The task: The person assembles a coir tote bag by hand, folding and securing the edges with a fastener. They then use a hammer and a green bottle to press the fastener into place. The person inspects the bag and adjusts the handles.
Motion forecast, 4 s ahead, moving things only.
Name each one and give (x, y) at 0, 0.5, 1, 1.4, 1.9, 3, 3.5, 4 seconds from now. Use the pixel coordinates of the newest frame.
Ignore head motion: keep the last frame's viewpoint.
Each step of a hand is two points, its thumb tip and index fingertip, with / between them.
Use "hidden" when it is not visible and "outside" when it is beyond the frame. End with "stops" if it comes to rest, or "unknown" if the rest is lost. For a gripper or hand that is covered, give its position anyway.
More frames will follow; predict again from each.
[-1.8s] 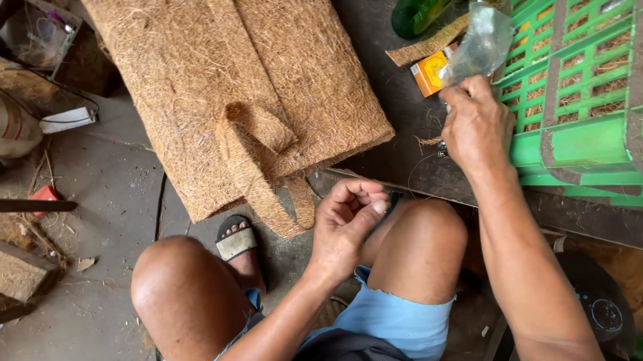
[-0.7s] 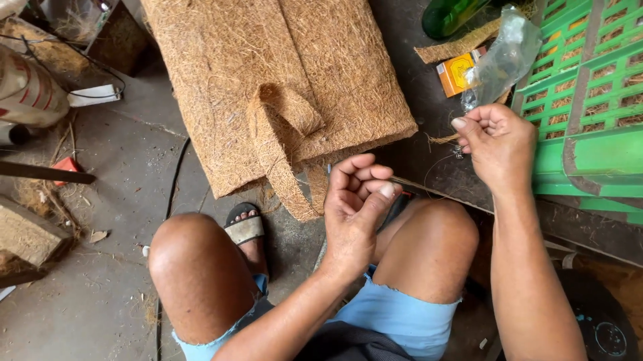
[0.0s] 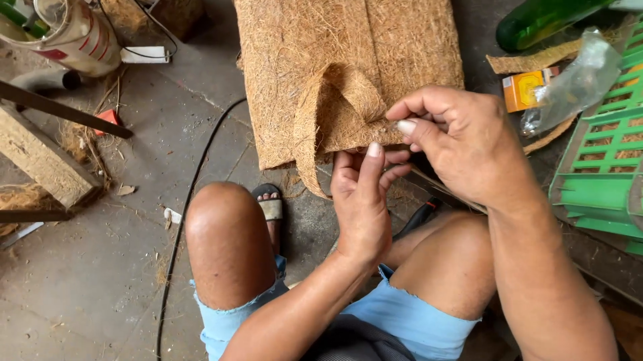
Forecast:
brown coir tote bag: (350, 60) (348, 70) (347, 74) (350, 77) (352, 80) (348, 79) (351, 76) (351, 69)
small metal snap fastener: (392, 124) (386, 132) (388, 132) (388, 139) (389, 143) (384, 139) (384, 139) (382, 132)
left hand: (374, 146)/(374, 136) (373, 146)/(377, 140) (374, 147)/(382, 140) (376, 147)/(382, 150) (387, 148)/(385, 144) (372, 143)/(358, 175) (378, 149)/(380, 170) (370, 137)/(353, 165)
right hand: (402, 123)/(391, 117) (395, 127)/(385, 124) (398, 126)/(397, 119) (400, 137)/(400, 131) (402, 143)/(398, 136) (392, 140)/(394, 138) (397, 140)/(392, 133) (391, 129)/(396, 123)

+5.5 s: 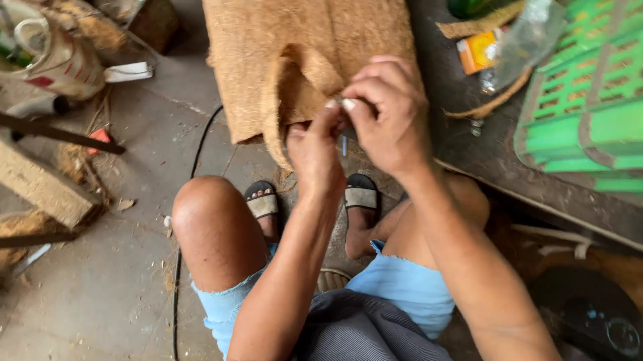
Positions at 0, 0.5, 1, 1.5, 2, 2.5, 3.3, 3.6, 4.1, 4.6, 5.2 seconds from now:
brown coir tote bag: (309, 52) (320, 44) (323, 40) (319, 56) (315, 59) (306, 60) (307, 62) stops
left hand: (336, 102)/(340, 107) (331, 105)/(334, 118) (345, 103)/(346, 117) (345, 102)/(352, 121) (330, 102)/(338, 114) (330, 107)/(344, 109) (324, 112)/(345, 124) (327, 107)/(345, 112) (328, 106)/(342, 110) (320, 108)/(341, 124) (313, 108)/(337, 129)
right hand: (349, 94)/(350, 96) (346, 108)/(352, 105) (349, 112)/(348, 111) (347, 112)/(342, 119) (345, 115)/(341, 113) (343, 105)/(355, 105) (340, 113)/(352, 109) (343, 110)/(356, 105) (339, 109)/(353, 105) (336, 110)/(348, 109) (338, 112)/(349, 111)

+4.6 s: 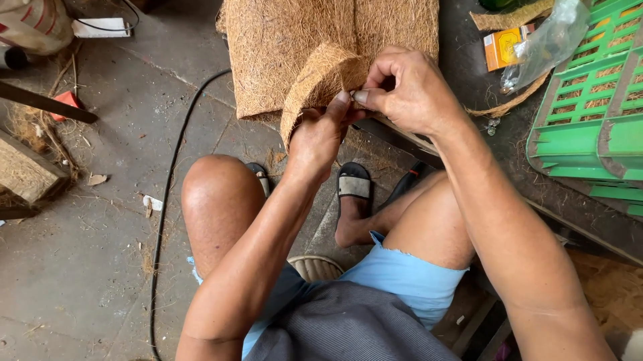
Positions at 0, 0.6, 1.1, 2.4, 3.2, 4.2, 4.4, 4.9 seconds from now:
brown coir tote bag: (332, 40) (332, 44) (333, 37) (334, 36) (331, 37) (337, 27) (335, 30) (348, 18)
small metal snap fastener: (353, 94) (354, 95) (355, 95) hidden (355, 99) (356, 97) (350, 102) (365, 67)
left hand: (345, 92)/(362, 112) (340, 92)/(357, 117) (340, 100)/(349, 106) (341, 102)/(358, 108) (340, 103)/(357, 106) (349, 102)/(356, 117) (348, 108)/(354, 120) (361, 70)/(365, 82)
right hand: (357, 96)/(373, 97) (358, 98)/(372, 99) (365, 95)/(369, 97) (353, 99)/(366, 99) (368, 97)/(371, 92) (386, 107)/(383, 89) (391, 112)/(388, 95) (401, 66)/(393, 62)

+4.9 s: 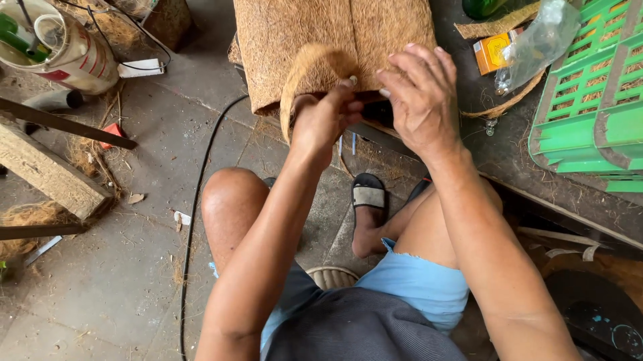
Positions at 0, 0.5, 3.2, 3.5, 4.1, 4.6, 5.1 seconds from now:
brown coir tote bag: (336, 40) (339, 47) (343, 54) (343, 54) (343, 54) outside outside
small metal snap fastener: (353, 80) (363, 72) stops
black rubber mallet: hidden hidden hidden (550, 122) (490, 151) (551, 159) (502, 160)
left hand: (349, 83)/(355, 93) (337, 85)/(337, 74) (392, 245)/(390, 227) (387, 251)/(391, 229) (392, 109)/(370, 98) outside outside
right hand: (388, 77)/(381, 74) (387, 97)/(377, 88) (616, 61)/(600, 60) (546, 142)/(544, 132) (463, 221)/(468, 193) (507, 235)/(501, 196) (487, 235)/(476, 194)

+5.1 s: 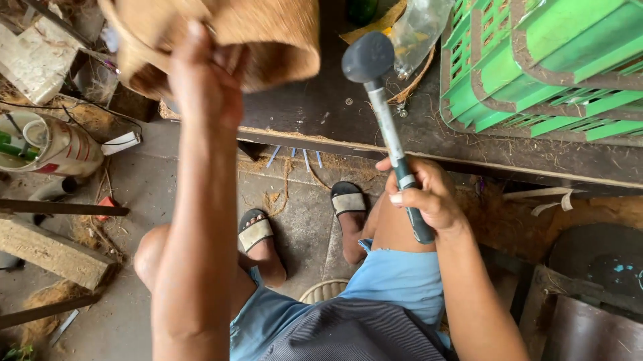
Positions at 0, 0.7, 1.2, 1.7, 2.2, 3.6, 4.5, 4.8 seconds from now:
brown coir tote bag: (216, 25) (247, 36) (247, 36) (247, 36) (247, 36) (243, 73) (254, 76) (256, 76)
black rubber mallet: (388, 130) (413, 128) (406, 130) (408, 125) (382, 140) (317, 113) (308, 105) (300, 110)
green glass bottle: (362, 10) (353, 0) outside (342, 172) (269, 135) (227, 127) stops
left hand: (194, 20)/(211, 23) outside outside (302, 218)/(319, 242) (252, 180)/(287, 196) (290, 142)/(213, 105) (286, 142)/(231, 94) (285, 141)/(233, 95)
right hand: (394, 201)/(381, 167) (408, 197)/(392, 160) (404, 194)/(388, 161) (404, 200)/(388, 164) (386, 207)/(374, 170) (347, 150)/(326, 109) (345, 139)/(322, 103) (340, 141)/(312, 110)

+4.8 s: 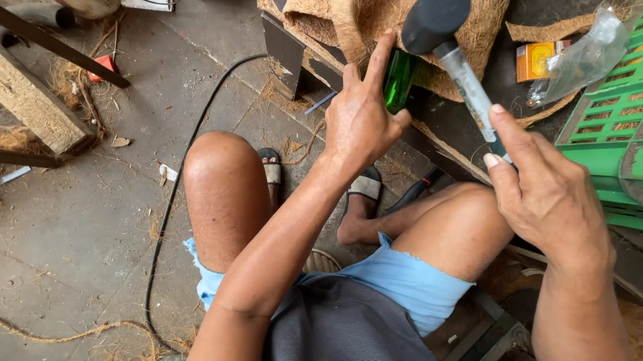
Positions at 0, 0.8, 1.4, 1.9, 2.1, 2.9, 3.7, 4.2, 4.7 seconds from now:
brown coir tote bag: (387, 16) (386, 16) (388, 16) (390, 19) (388, 20) (388, 16) (389, 18) (387, 18) outside
black rubber mallet: (474, 98) (478, 101) (481, 106) (489, 96) (473, 102) (487, 98) (481, 89) (480, 97) (567, 28)
left hand: (401, 114)/(384, 32) (395, 108)/(382, 22) (387, 115)/(389, 30) (372, 112)/(390, 31) (372, 112)/(388, 31) (393, 108)/(378, 27) (377, 105)/(382, 35) (371, 110)/(382, 34) (403, 112)/(398, 30)
right hand: (498, 157)/(497, 108) (498, 163)/(503, 107) (500, 168)/(507, 114) (506, 161)/(520, 112) (493, 166)/(499, 113) (505, 166)/(515, 108) (501, 162)/(513, 102) (503, 163)/(506, 103) (537, 73)/(579, 21)

